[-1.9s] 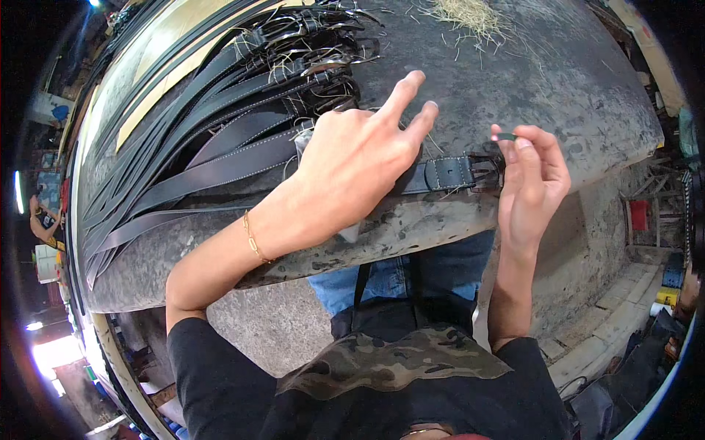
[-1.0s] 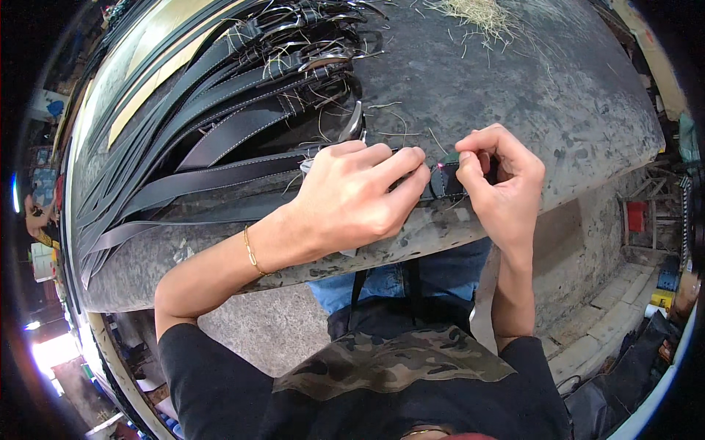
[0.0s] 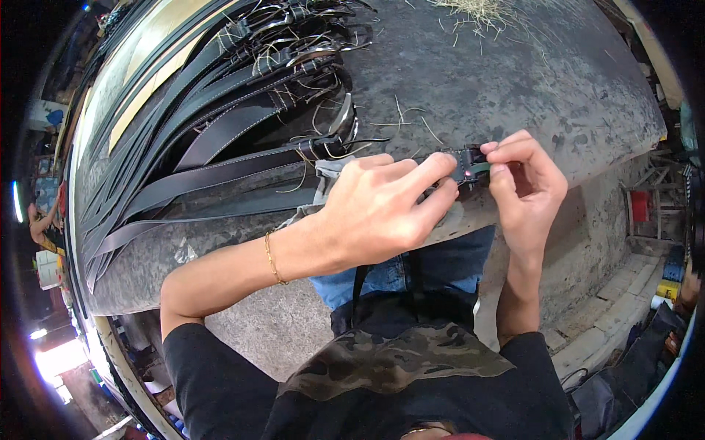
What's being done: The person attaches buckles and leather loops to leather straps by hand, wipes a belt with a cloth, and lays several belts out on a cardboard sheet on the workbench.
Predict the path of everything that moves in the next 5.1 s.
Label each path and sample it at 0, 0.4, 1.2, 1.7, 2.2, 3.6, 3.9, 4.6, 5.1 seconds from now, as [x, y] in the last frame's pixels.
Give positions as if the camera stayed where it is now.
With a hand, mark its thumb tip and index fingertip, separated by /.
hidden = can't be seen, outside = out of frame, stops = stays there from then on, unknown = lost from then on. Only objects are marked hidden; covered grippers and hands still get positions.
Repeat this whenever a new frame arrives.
black leather belt with buckle: [270, 201] [277, 201] [377, 181] [231, 213] [234, 209] [116, 248] [117, 242] [480, 167] [465, 158]
grey cloth: [328, 176] [329, 176] [299, 79] [274, 199] [286, 196] [353, 143] [369, 116] [354, 110] [353, 108]
thin green lit candle: [479, 168] [476, 177] [538, 132] [558, 132] [558, 132] [545, 131] [549, 126] [552, 120] [539, 115]
left hand: [436, 197]/[440, 187] [434, 201]/[440, 192] [405, 56]/[431, 43] [393, 204]/[439, 178] [390, 214]/[431, 182] [412, 201]/[409, 185] [441, 185]/[441, 171] [434, 170]/[454, 155] [421, 166]/[436, 151]
right hand: [493, 163]/[494, 153] [485, 172]/[490, 165] [544, 141]/[543, 131] [568, 142]/[561, 125] [567, 139]/[563, 126] [552, 137]/[552, 129] [558, 131]/[557, 123] [560, 127]/[559, 116] [552, 118]/[548, 112]

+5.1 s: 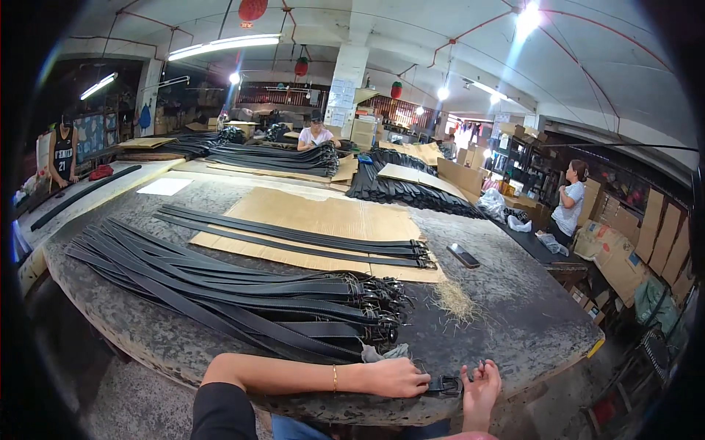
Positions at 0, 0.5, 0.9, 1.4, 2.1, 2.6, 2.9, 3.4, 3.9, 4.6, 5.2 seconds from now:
black leather belt with buckle: [437, 385] [445, 394] [455, 384] [449, 389] [445, 391] [450, 391] [452, 388] [458, 391] [455, 396] [461, 391] [343, 390]
grey cloth: [384, 353] [388, 361] [397, 352] [411, 346] [384, 355] [389, 353] [399, 349] [381, 354] [379, 355] [398, 353] [401, 347]
thin green lit candle: [483, 365] [486, 371] [526, 361] [564, 348] [563, 361] [545, 372] [569, 352] [496, 346] [493, 348] [498, 347] [501, 349]
left hand: [411, 391]/[421, 384] [418, 401]/[416, 394] [424, 390]/[423, 385] [429, 386]/[434, 378] [415, 389]/[421, 387] [418, 387]/[429, 380] [428, 377]/[428, 377] [414, 393]/[411, 387] [408, 393]/[412, 385] [411, 392]/[411, 388] [419, 392]/[422, 385]
right hand: [490, 365]/[488, 363] [492, 369]/[492, 367] [532, 362]/[531, 353] [567, 352]/[562, 347] [560, 368]/[565, 361] [555, 371]/[556, 368] [571, 356]/[568, 356] [500, 348]/[498, 346] [498, 352]/[496, 348] [502, 349]/[499, 346] [504, 352]/[502, 349]

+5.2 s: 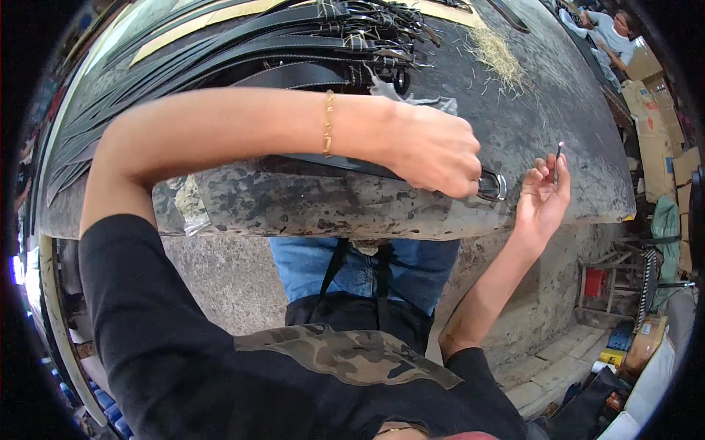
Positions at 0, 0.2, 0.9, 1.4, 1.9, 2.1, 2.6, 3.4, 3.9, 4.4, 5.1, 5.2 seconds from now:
black leather belt with buckle: [342, 164] [460, 181] [222, 160] [255, 158] [252, 159] [251, 159] [295, 139] [295, 139] [295, 139] [295, 139] [286, 165] [278, 166]
grey cloth: [419, 102] [393, 97] [372, 124] [372, 127] [372, 128] [371, 128] [437, 47] [196, 162] [500, 172] [480, 157] hidden hidden
thin green lit candle: [559, 154] [556, 152] [513, 178] [459, 197] [457, 195] [456, 196] [527, 175] [588, 215] [580, 224] [591, 220] [586, 207] [558, 182]
left hand: [442, 183]/[448, 172] [432, 176]/[439, 164] [432, 191]/[435, 181] [427, 191]/[433, 182] [431, 193]/[438, 181] [431, 193]/[438, 182] [497, 93]/[511, 80] [219, 170]/[207, 164] [495, 193]/[522, 181] [486, 219]/[499, 203] [429, 214]/[430, 180] [428, 206]/[431, 173]
right hand: [563, 161]/[560, 155] [561, 162]/[559, 154] [525, 185]/[527, 179] [468, 199]/[477, 198] [466, 197]/[473, 195] [466, 198]/[472, 196] [533, 182]/[535, 173] [586, 219]/[590, 215] [580, 224]/[583, 221] [584, 223]/[587, 222] [583, 214]/[584, 204] [559, 188]/[556, 180]

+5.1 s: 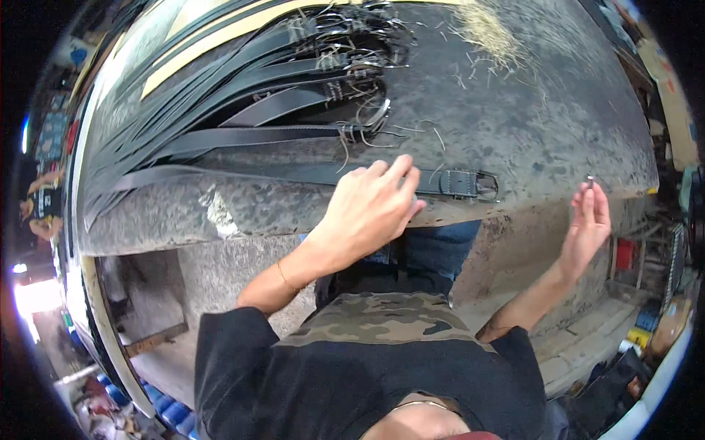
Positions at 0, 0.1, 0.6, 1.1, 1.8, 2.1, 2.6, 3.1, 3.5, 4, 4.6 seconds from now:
black leather belt with buckle: [292, 173] [286, 174] [246, 179] [208, 78] [294, 18] [264, 11] outside [249, 8] stops
black leather belt with buckle: [242, 135] [242, 135] [242, 135] [242, 135] [242, 135] [242, 135] [242, 135] [242, 135] [242, 135] [201, 143] [232, 152]
grey cloth: hidden hidden hidden hidden [158, 74] [160, 70] [163, 63] [200, 50] [216, 46] [330, 131] [446, 148]
thin green lit candle: [590, 183] [554, 160] [568, 98] [604, 31] outside outside outside outside [516, 29] [527, 127] [555, 132]
left hand: [415, 205]/[413, 174] [415, 197]/[415, 167] [423, 178]/[422, 155] [81, 201]/[70, 183] [153, 85]/[159, 61] [157, 84]/[165, 66] [158, 70]/[160, 58] [200, 50]/[206, 39] [228, 47]/[220, 39] [331, 141]/[329, 115] [432, 164]/[442, 132]
right hand: [587, 190]/[588, 180] [554, 166]/[552, 157] [572, 111]/[574, 103] [614, 36]/[613, 33] outside outside outside outside [515, 32]/[510, 29] [530, 134]/[527, 128] [557, 142]/[555, 131]

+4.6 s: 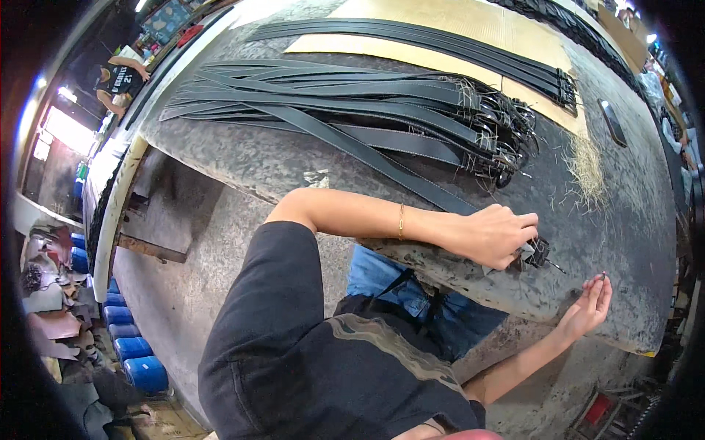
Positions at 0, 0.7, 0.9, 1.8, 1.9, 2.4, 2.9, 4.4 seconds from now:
black leather belt with buckle: [358, 151] [341, 142] [351, 144] [357, 153] [357, 155] [402, 180] [355, 238] [430, 199]
grey cloth: [524, 251] hidden hidden hidden hidden [277, 128] hidden [485, 263]
thin green lit candle: [603, 277] [603, 275] [598, 276] [579, 238] [581, 242] [662, 304] hidden [587, 324]
left hand: [508, 257]/[528, 237] [513, 261]/[541, 226] [516, 261]/[534, 229] [513, 259]/[540, 233] [495, 241]/[516, 224] [270, 131]/[273, 110] [135, 122]/[127, 112] [477, 288]/[506, 263]
right hand: [600, 285]/[603, 276] [601, 283]/[604, 274] [598, 282]/[599, 273] [580, 241]/[576, 234] [581, 245]/[578, 238] [661, 309]/[664, 303] [654, 309]/[660, 296] [587, 332]/[588, 331]

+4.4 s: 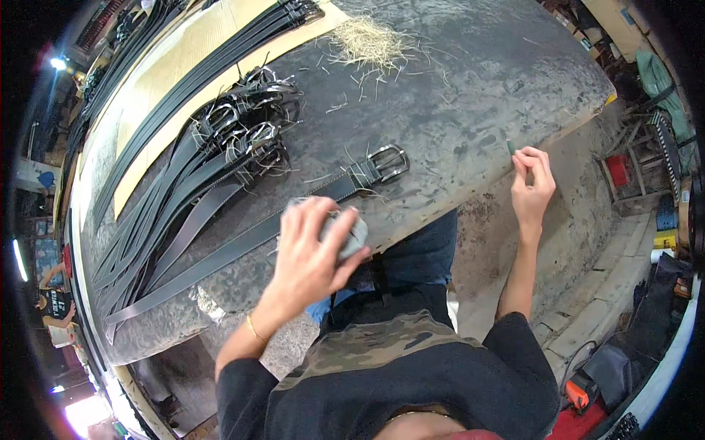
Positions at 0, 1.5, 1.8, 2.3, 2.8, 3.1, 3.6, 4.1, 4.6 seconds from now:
black leather belt with buckle: [237, 246] [215, 258] [220, 250] [225, 244] [222, 247] [224, 249] [272, 227] [219, 255] [224, 253]
grey cloth: [336, 229] [281, 191] [281, 196] [281, 196] [281, 196] [281, 196] [270, 134] [274, 195] [275, 196]
thin green lit candle: [511, 148] [383, 139] [382, 156] [380, 162] [379, 162] [380, 161] [431, 113] [395, 177] [390, 180]
left hand: [357, 249]/[350, 211] [364, 184]/[357, 178] [363, 188]/[359, 181] [361, 190]/[357, 182] [361, 188]/[357, 182] [361, 186]/[357, 182] [342, 83]/[330, 50] [370, 196]/[355, 164] [370, 196]/[356, 166]
right hand: [519, 155]/[519, 153] [395, 135]/[393, 131] [389, 156]/[390, 153] [388, 161]/[389, 158] [387, 162]/[388, 157] [387, 159]/[389, 157] [438, 119]/[435, 110] [404, 176]/[407, 173] [398, 184]/[401, 179]

